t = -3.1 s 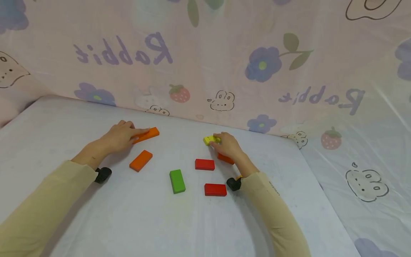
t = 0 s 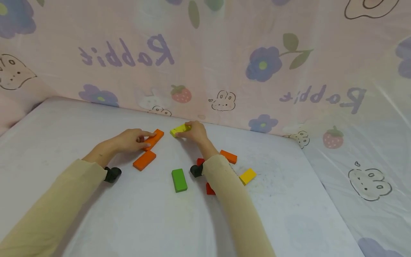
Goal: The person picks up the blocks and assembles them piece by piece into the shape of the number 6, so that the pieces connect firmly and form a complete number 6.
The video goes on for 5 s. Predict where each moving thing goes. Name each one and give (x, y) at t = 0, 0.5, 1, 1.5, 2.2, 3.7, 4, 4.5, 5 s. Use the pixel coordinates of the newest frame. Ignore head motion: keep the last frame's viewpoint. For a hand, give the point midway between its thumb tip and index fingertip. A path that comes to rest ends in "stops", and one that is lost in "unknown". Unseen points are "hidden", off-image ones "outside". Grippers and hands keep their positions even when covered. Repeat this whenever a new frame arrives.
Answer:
long yellow block: (180, 130) (174, 127) stops
right hand: (182, 129) (176, 126) (175, 126) (173, 126) (186, 128) (182, 160) (179, 168) (178, 174) (177, 178)

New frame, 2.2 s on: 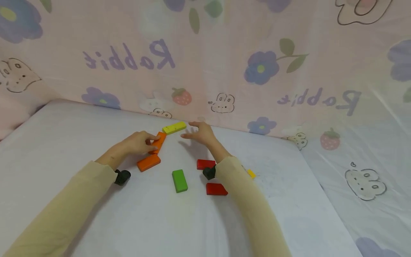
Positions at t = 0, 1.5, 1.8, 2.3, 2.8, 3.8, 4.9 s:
green block: (180, 181) (180, 181) (180, 181) (180, 181) (180, 181) (180, 178) (179, 167)
right hand: (187, 129) (182, 161) (180, 169) (179, 174) (177, 178) (180, 179) (180, 166)

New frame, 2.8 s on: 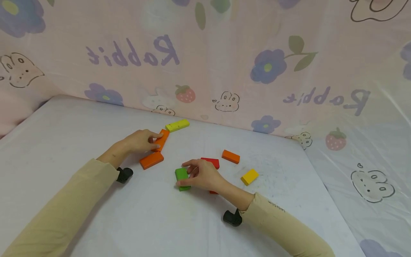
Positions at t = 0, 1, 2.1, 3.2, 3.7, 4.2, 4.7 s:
green block: (183, 179) (183, 177) (182, 165) (175, 154) (173, 151) stops
right hand: (180, 177) (184, 178) (183, 164) (175, 153) (174, 150) (173, 149) (177, 146)

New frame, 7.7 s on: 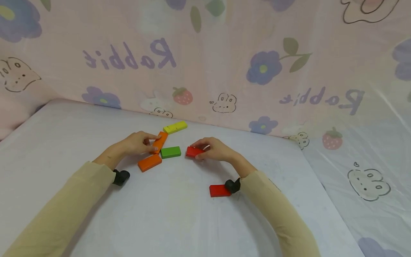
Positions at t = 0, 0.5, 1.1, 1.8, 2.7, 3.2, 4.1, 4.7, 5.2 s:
right hand: (195, 153) (190, 152) (189, 153) (200, 150) (221, 154) (225, 155) (226, 155) (225, 156) (221, 156)

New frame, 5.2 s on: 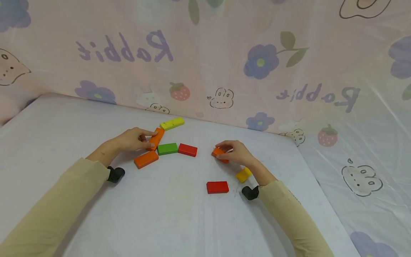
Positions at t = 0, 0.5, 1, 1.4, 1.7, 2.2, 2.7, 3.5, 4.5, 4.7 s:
short orange block: (221, 155) (215, 155) (210, 158) (206, 159) stops
right hand: (218, 152) (213, 152) (207, 155) (205, 157) (203, 157) (202, 157) (211, 162) (218, 179) (218, 187) (217, 186)

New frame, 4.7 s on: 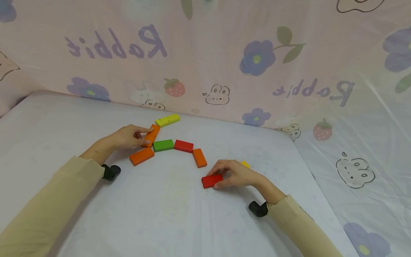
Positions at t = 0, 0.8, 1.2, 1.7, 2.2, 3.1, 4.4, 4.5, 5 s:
red block: (213, 181) (201, 176) (195, 177) (191, 177) stops
right hand: (213, 183) (202, 178) (196, 178) (192, 180) (193, 171) (202, 164) (207, 163) (210, 162) (226, 166)

